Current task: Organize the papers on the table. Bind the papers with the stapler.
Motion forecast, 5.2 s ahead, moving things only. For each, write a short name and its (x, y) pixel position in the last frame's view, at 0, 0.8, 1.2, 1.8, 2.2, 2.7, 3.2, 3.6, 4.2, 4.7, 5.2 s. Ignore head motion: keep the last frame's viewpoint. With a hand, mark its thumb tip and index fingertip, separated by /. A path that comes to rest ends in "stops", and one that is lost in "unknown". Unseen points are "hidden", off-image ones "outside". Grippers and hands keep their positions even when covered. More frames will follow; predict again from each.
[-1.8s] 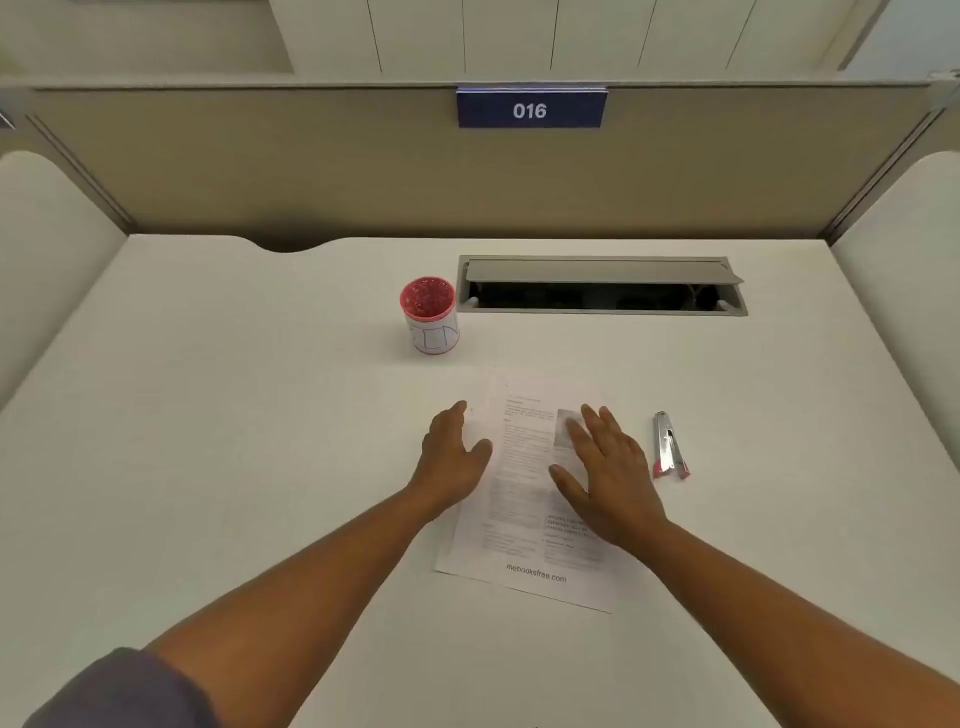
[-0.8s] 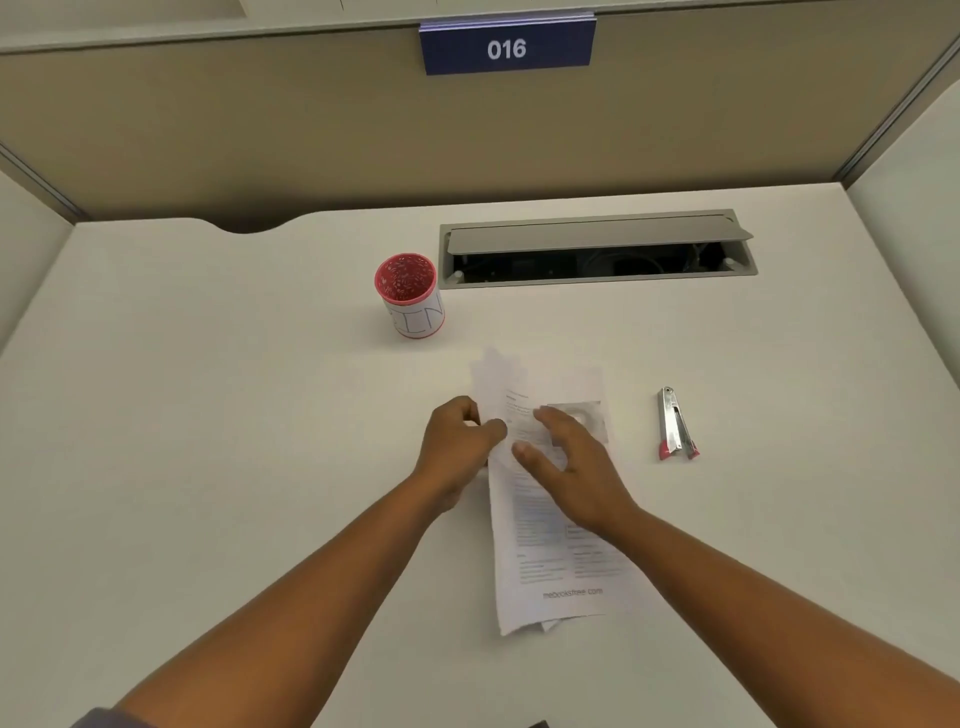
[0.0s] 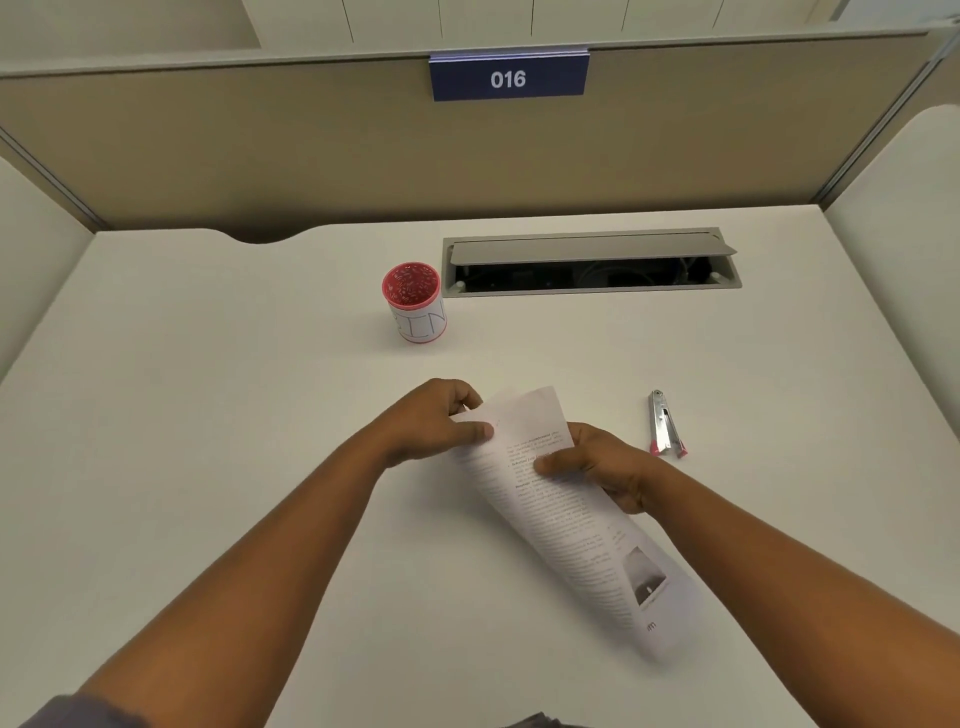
stack of printed papers: (567, 518) (538, 520) (530, 522) (529, 524) (527, 530) (528, 521) (525, 522) (525, 524) (524, 545) stops
small silver and red stapler: (663, 425) (663, 425) (663, 425) (633, 419) (613, 415) (547, 425) (534, 432) (532, 431) (520, 437) (529, 435) (533, 436)
left hand: (494, 432)/(486, 419) (485, 406)/(476, 395) (481, 416)/(480, 411) (486, 414)/(475, 428) (487, 414)/(487, 423) (488, 406)/(488, 418) (496, 401)/(496, 420) (498, 403)/(494, 422) (499, 417)/(484, 431) (498, 417)/(482, 430) (499, 416)/(491, 432)
right hand: (533, 471)/(519, 454) (561, 465)/(526, 427) (555, 458)/(552, 436) (648, 441)/(638, 403) (604, 432)/(600, 403) (534, 432)/(534, 416) (522, 437)/(510, 419) (521, 434)/(509, 415) (521, 444)/(508, 435) (523, 438)/(509, 420) (524, 437)/(510, 419)

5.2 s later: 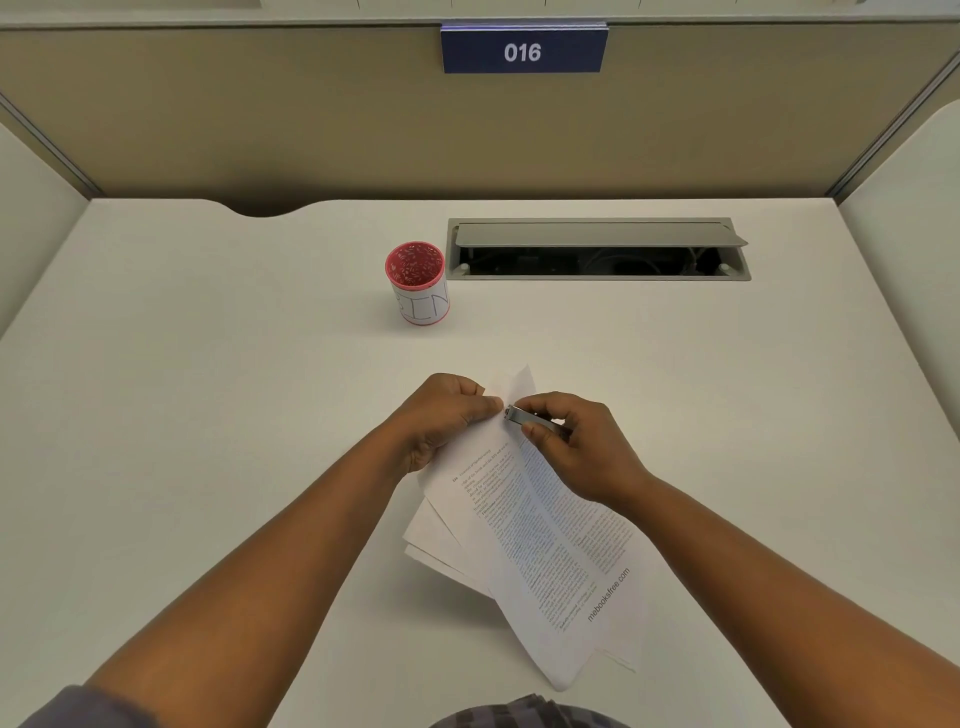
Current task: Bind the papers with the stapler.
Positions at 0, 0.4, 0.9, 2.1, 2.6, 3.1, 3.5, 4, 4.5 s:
stack of printed papers: (528, 528) (528, 534) (522, 537) (533, 534) (530, 536) (525, 538) (528, 541) (518, 542) (514, 544)
small silver and red stapler: (537, 423) (530, 428) (514, 431) (542, 432) (540, 433) stops
left hand: (501, 402)/(492, 418) (500, 410)/(480, 423) (500, 414)/(481, 423) (502, 420)/(496, 425) (502, 420)/(486, 433) (503, 425)/(493, 434) (508, 428)/(476, 432) (501, 419)/(473, 426) (499, 423)/(463, 422)
right hand: (526, 423)/(512, 405) (522, 429)/(506, 424) (522, 432)/(508, 427) (529, 439)/(518, 418) (526, 435)/(513, 418) (519, 440)/(509, 422) (518, 446)/(505, 426) (519, 448)/(504, 430) (520, 444)/(509, 434)

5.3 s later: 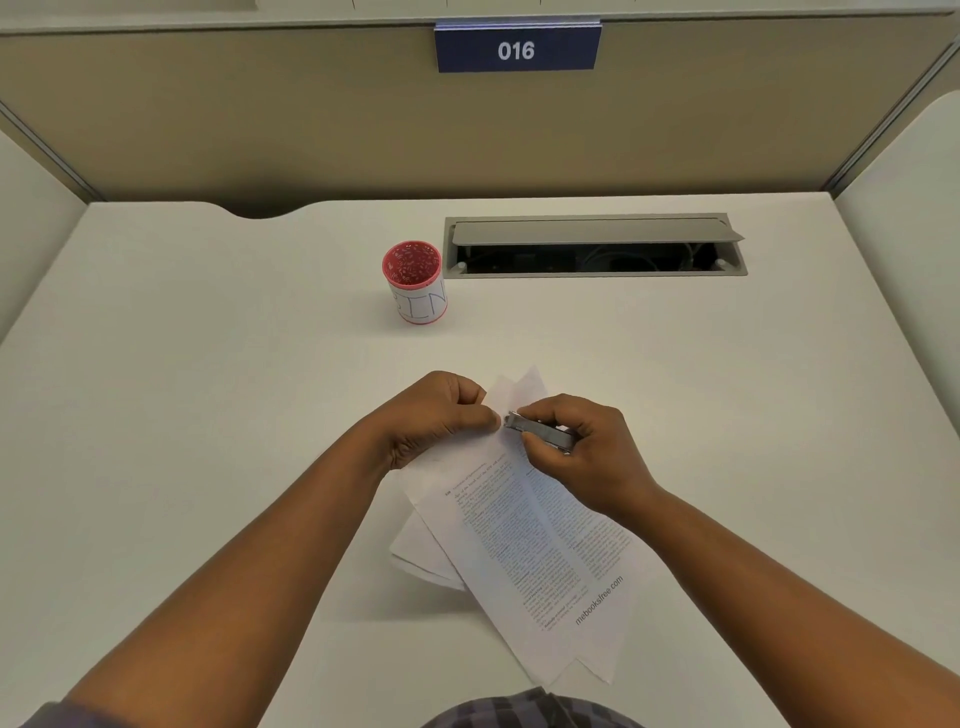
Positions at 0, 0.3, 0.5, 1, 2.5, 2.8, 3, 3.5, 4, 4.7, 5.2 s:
stack of printed papers: (525, 528) (532, 534) (532, 536) (530, 535) (538, 518) (544, 512) (544, 505) (526, 500) (514, 501) (509, 499) (506, 494)
small silver and red stapler: (540, 431) (536, 438) (525, 440) (524, 430) (595, 398) (579, 414) (562, 427) (526, 449) (535, 443) (533, 434) (534, 434)
left hand: (497, 421)/(485, 433) (500, 425)/(490, 435) (503, 430)/(493, 440) (496, 430)/(490, 435) (494, 420)/(505, 423) (501, 404)/(512, 403) (505, 387)/(506, 373) (500, 402)/(468, 379) (497, 426)/(495, 396) (505, 428)/(506, 403) (514, 418)/(517, 396)
right hand: (527, 435)/(517, 418) (527, 442)/(513, 428) (526, 447)/(514, 433) (521, 435)/(513, 425) (552, 419)/(568, 391) (547, 434)/(557, 408) (556, 441)/(542, 424) (551, 452)/(533, 442) (517, 461)/(531, 437) (525, 440)/(514, 426) (521, 433)/(515, 423)

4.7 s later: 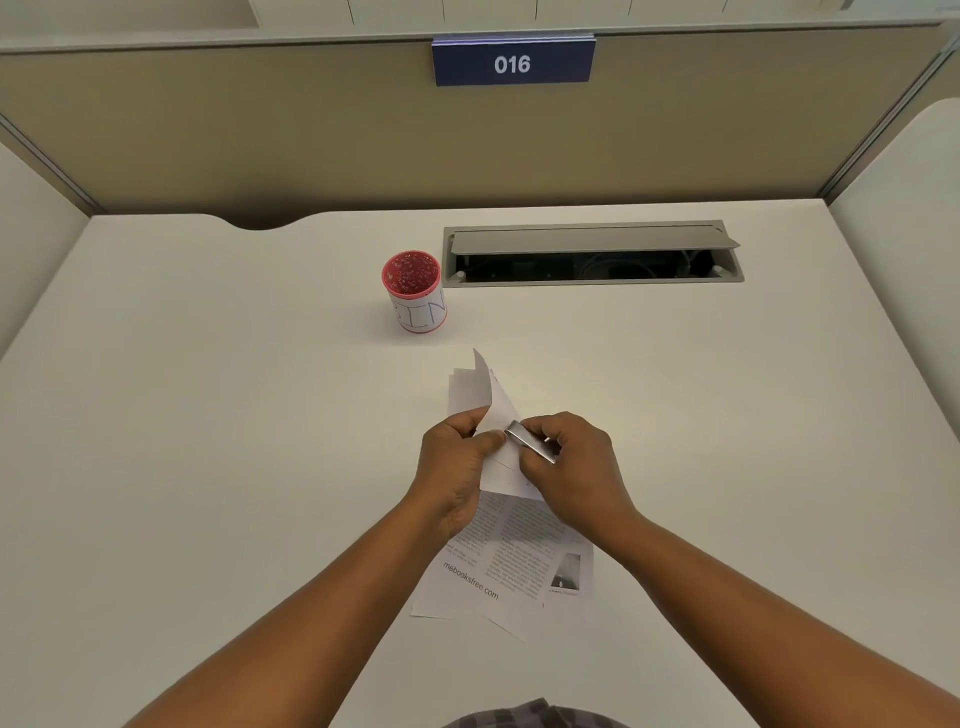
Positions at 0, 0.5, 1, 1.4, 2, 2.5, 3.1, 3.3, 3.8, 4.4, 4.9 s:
stack of printed papers: (510, 507) (507, 502) (504, 489) (506, 490) (507, 488) (506, 491) stops
left hand: (505, 436)/(506, 411) (514, 426)/(516, 404) (522, 436)/(527, 412) (509, 423)/(519, 414) (512, 426)/(510, 405) (512, 428)/(509, 412) (507, 423)/(509, 407) (508, 422)/(512, 407) (506, 418)/(510, 415) stops

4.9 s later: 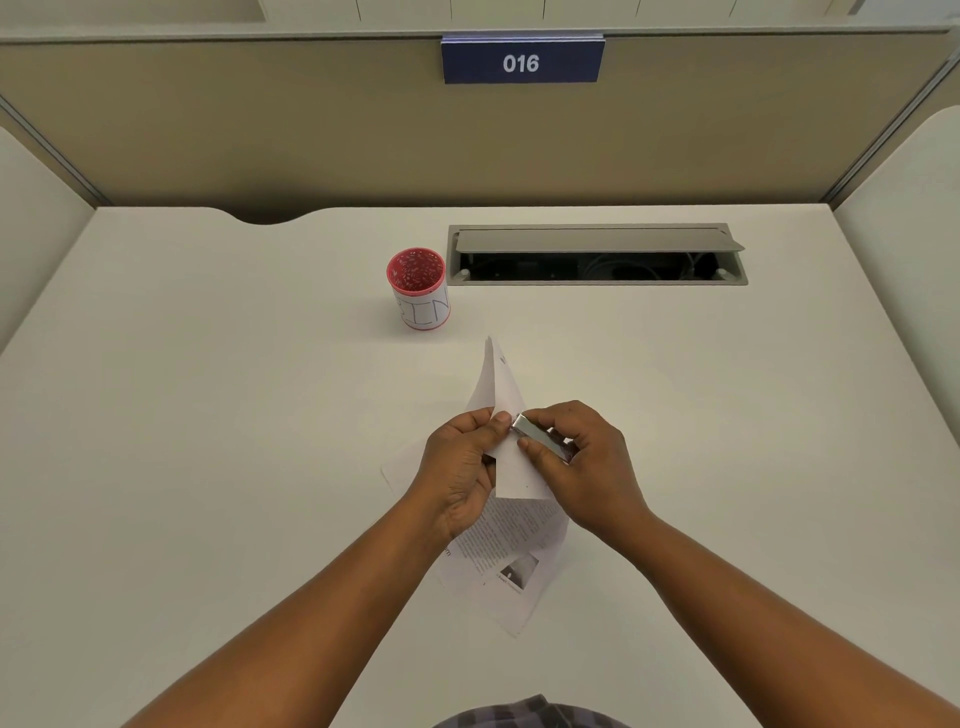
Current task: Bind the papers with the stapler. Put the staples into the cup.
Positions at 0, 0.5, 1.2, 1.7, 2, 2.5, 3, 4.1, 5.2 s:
stack of printed papers: (510, 495) (512, 495) (504, 521) (537, 506) (543, 496) (537, 495) (535, 490) (507, 490) (507, 490)
small silver and red stapler: (543, 437) (547, 439) (518, 455) (564, 415) (619, 420) (629, 424) (628, 452) stops
left hand: (508, 421)/(514, 416) (506, 418)/(509, 412) (498, 411)/(526, 416) (509, 421)/(529, 420) (502, 436)/(531, 418) (500, 427)/(527, 410) (487, 415)/(513, 404) (418, 366)/(499, 381) (428, 350)/(469, 373)
right hand: (526, 439)/(523, 417) (530, 445)/(527, 424) (506, 460)/(486, 446) (543, 417)/(540, 397) (614, 439)/(608, 409) (607, 414)/(603, 400) (580, 428)/(570, 404) (457, 442)/(454, 428) (430, 282)/(425, 291)

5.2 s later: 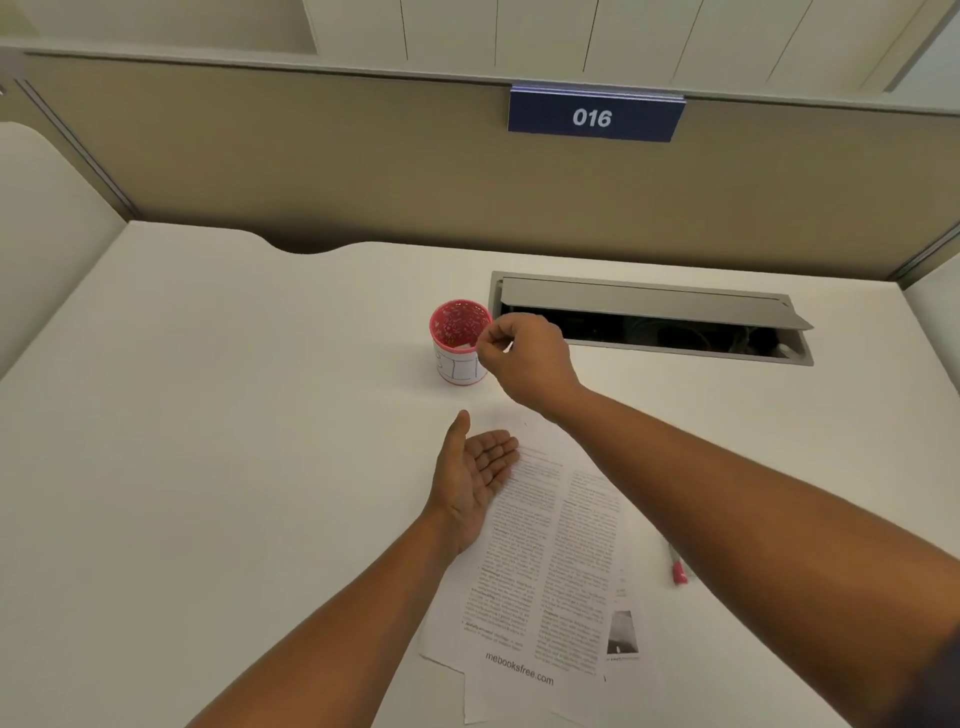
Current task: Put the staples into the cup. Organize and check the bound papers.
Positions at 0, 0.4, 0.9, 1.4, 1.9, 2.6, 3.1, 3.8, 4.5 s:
stack of printed papers: (543, 563) (543, 563) (524, 561) (517, 565) (523, 589) (580, 482) (583, 480) (585, 513) (518, 600)
left hand: (469, 415)/(509, 442) (465, 414)/(508, 437) (473, 471)/(457, 447) (473, 547)/(431, 532) (458, 539)/(438, 530) (488, 452)/(510, 428) (499, 469)/(515, 441) (496, 479)/(516, 485) (524, 494)/(509, 529)
right hand: (480, 345)/(475, 354) (483, 322)/(469, 321) (546, 484)/(567, 448) (547, 593)/(595, 525) (570, 628)/(587, 571) (638, 512)/(641, 473) (636, 523)/(634, 511) (618, 571)/(612, 523) (612, 501)/(618, 449)

